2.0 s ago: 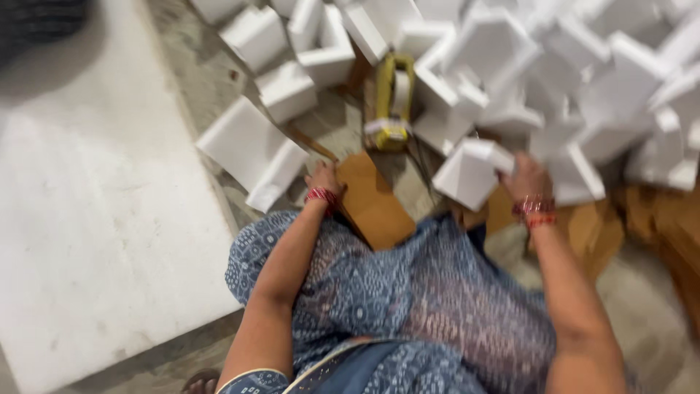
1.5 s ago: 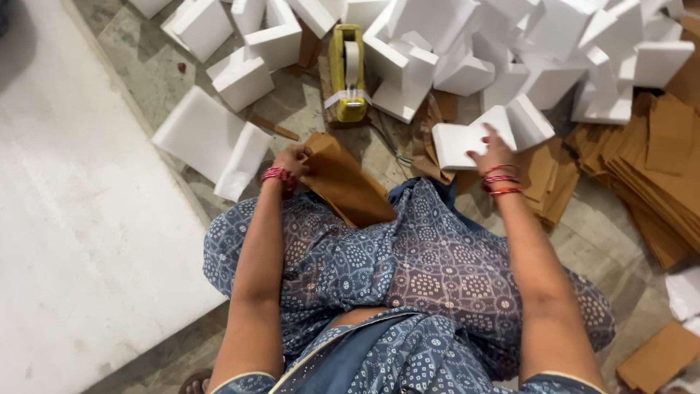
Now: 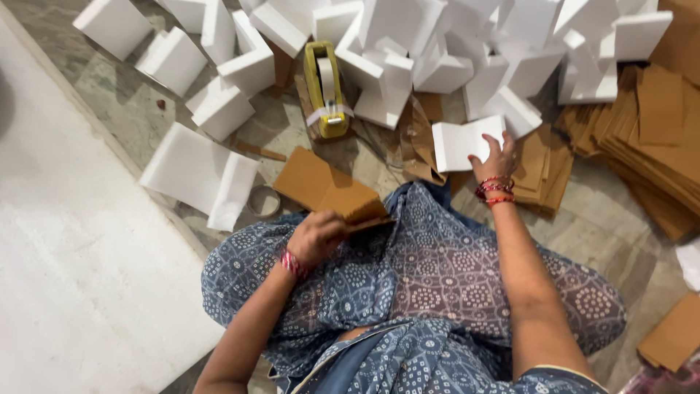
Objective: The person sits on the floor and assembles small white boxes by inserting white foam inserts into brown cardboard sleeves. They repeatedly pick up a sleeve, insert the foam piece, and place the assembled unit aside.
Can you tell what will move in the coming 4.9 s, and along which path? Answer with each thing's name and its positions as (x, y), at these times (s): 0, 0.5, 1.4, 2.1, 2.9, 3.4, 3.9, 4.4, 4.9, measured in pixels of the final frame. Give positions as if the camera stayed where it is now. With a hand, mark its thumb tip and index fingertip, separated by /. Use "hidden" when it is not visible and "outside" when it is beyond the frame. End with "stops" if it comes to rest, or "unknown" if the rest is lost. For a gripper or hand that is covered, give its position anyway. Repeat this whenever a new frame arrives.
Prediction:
white L-shaped foam piece: (468, 143) (466, 136) (463, 148) (464, 146) (484, 133) (341, 182) (328, 185) (323, 183) (336, 199)
brown cardboard sheet with corrugated edge: (359, 219) (364, 227) (346, 179) (338, 194) (319, 183) (303, 185) (306, 188) hidden hidden
left hand: (338, 237)/(342, 234) (342, 269)/(348, 266) (285, 167)/(282, 162) (297, 189)/(288, 171) (288, 184)/(280, 177) (291, 187)/(283, 178) (309, 192)/(307, 180) (328, 199)/(311, 180) (317, 200)/(307, 190)
right hand: (468, 157)/(484, 135) (483, 151)/(498, 134) (379, 179)/(381, 164) (480, 152)/(508, 119) (448, 143)/(466, 121) (336, 181)/(343, 173) (312, 182)/(328, 183) (313, 175)/(313, 178) (328, 165)/(308, 164)

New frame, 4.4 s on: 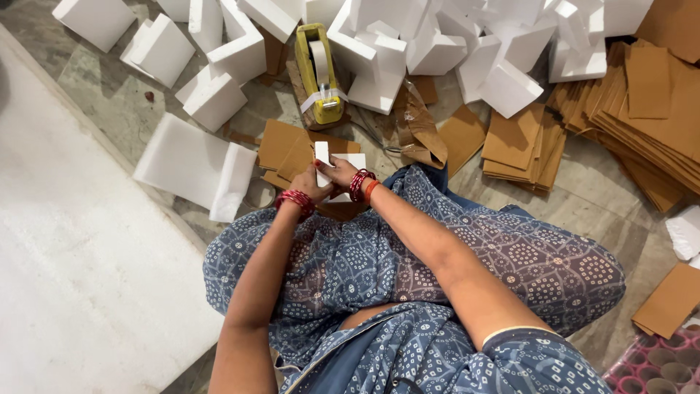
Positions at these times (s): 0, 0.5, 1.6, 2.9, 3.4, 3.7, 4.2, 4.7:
white L-shaped foam piece: (328, 170) (341, 186) (327, 177) (328, 175) (329, 174) (330, 176) (340, 179) (344, 182)
left hand: (333, 186)/(314, 168) (322, 187)/(311, 177) (317, 157)/(307, 140) (294, 148)/(302, 153) (293, 148)/(301, 150) (292, 149)/(298, 147) (337, 163)/(328, 144) (328, 166)/(333, 151)
right hand: (318, 162)/(317, 166) (332, 152)/(312, 151) (339, 162)/(336, 147) (344, 165)/(331, 143) (331, 166)/(336, 150) (330, 168)/(339, 155) (335, 169)/(343, 156) (353, 174)/(353, 156)

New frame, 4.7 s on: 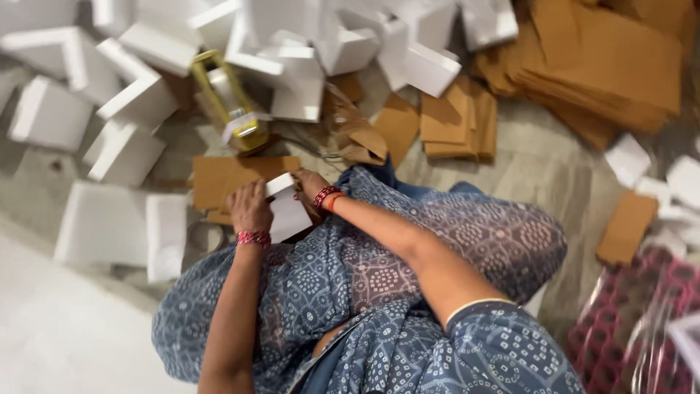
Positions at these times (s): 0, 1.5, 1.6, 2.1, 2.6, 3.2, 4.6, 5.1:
white L-shaped foam piece: (284, 206) (286, 193) (283, 198) (278, 210) (277, 201) (277, 221) (289, 180) (282, 178)
plain brown cardboard sheet: (445, 115) (432, 128) (423, 132) (420, 138) (431, 142) (303, 194) (292, 212) (293, 207)
left hand: (261, 196)/(262, 179) (272, 190)/(267, 172) (265, 192)/(264, 175) (264, 199)/(261, 183) (259, 190)/(258, 175) (268, 178)/(269, 165) (270, 189)/(269, 185) (266, 190)/(264, 181)
right hand: (296, 193)/(292, 175) (419, 146)/(443, 122) (414, 149)/(437, 122) (420, 144)/(453, 111) (444, 100)/(457, 74) (316, 196)/(313, 179) (298, 195)/(308, 174) (300, 185)/(276, 161)

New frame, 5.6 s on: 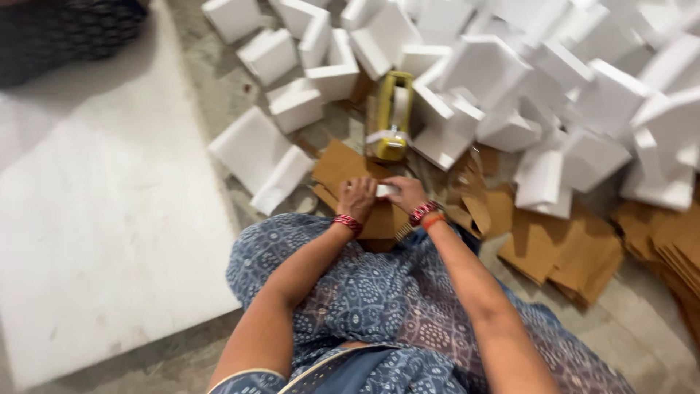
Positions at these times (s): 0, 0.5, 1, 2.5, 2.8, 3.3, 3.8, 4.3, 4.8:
left hand: (371, 191)/(371, 184) (381, 199)/(378, 185) (385, 192)/(378, 183) (381, 192)/(387, 182) (382, 196)/(394, 183) (383, 192)/(395, 183) (382, 194)/(391, 182) (382, 196)/(390, 182) (386, 198)/(386, 185)
right hand: (383, 194)/(383, 180) (385, 194)/(389, 179) (384, 192)/(387, 176) (416, 151)/(418, 153) (403, 139)/(407, 148) (403, 210)/(401, 212) (391, 211)/(401, 204) (411, 180)/(408, 182) (391, 160)/(396, 166)

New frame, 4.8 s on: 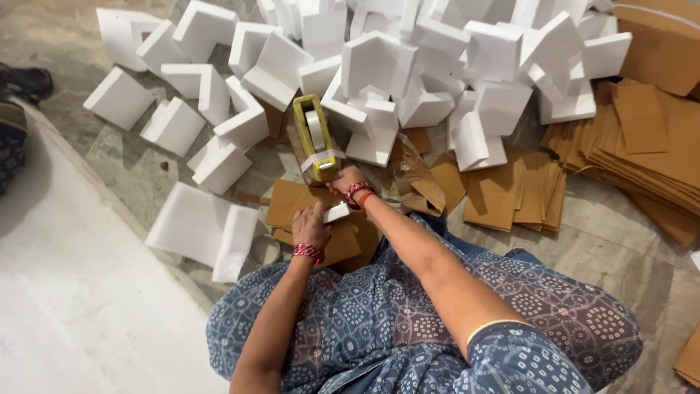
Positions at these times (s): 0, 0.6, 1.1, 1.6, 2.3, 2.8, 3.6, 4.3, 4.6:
white L-shaped foam piece: (336, 213) (336, 216) (338, 222) (338, 216) (349, 207) (350, 211) (342, 211) (348, 225) (347, 223)
plain brown cardboard sheet: (340, 242) (340, 244) (339, 252) (340, 246) (345, 247) (343, 247) (354, 243) (353, 252) (356, 258)
left hand: (331, 225)/(325, 213) (331, 224)/(326, 213) (318, 230)/(325, 215) (323, 224)/(320, 209) (331, 218)/(329, 202) (335, 222)/(333, 205) (338, 225)/(336, 210) (350, 230)/(345, 217) (345, 237)/(344, 219)
right hand: (326, 185)/(334, 188) (336, 192)/(340, 184) (342, 219)/(341, 204) (355, 177)/(352, 173) (343, 228)/(342, 229) (340, 227)/(335, 222) (327, 185)/(331, 189) (349, 217)/(358, 209) (345, 235)/(346, 210)

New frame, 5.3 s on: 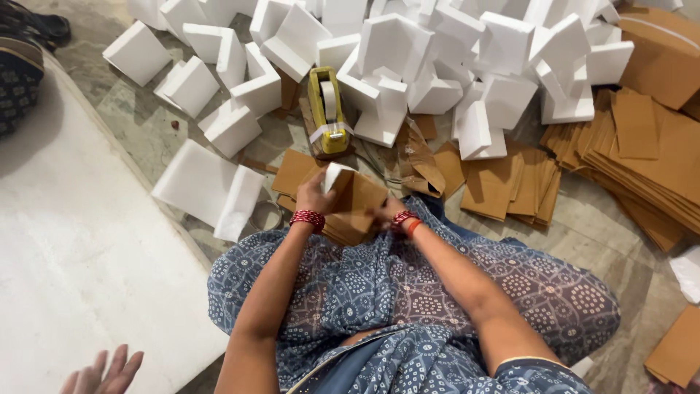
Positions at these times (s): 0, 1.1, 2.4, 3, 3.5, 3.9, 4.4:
white L-shaped foam piece: (337, 177) (342, 184) (344, 186) (344, 186) (348, 185) (336, 182) (354, 184)
plain brown cardboard sheet: (359, 201) (335, 217) (341, 214) (342, 216) (345, 216) (347, 215) (342, 220)
right hand: (367, 211)/(373, 207) (347, 205)/(347, 205) (350, 179)/(349, 174) (342, 197)/(350, 179) (332, 135)/(336, 135) (342, 177)/(340, 182) (341, 202)/(338, 205)

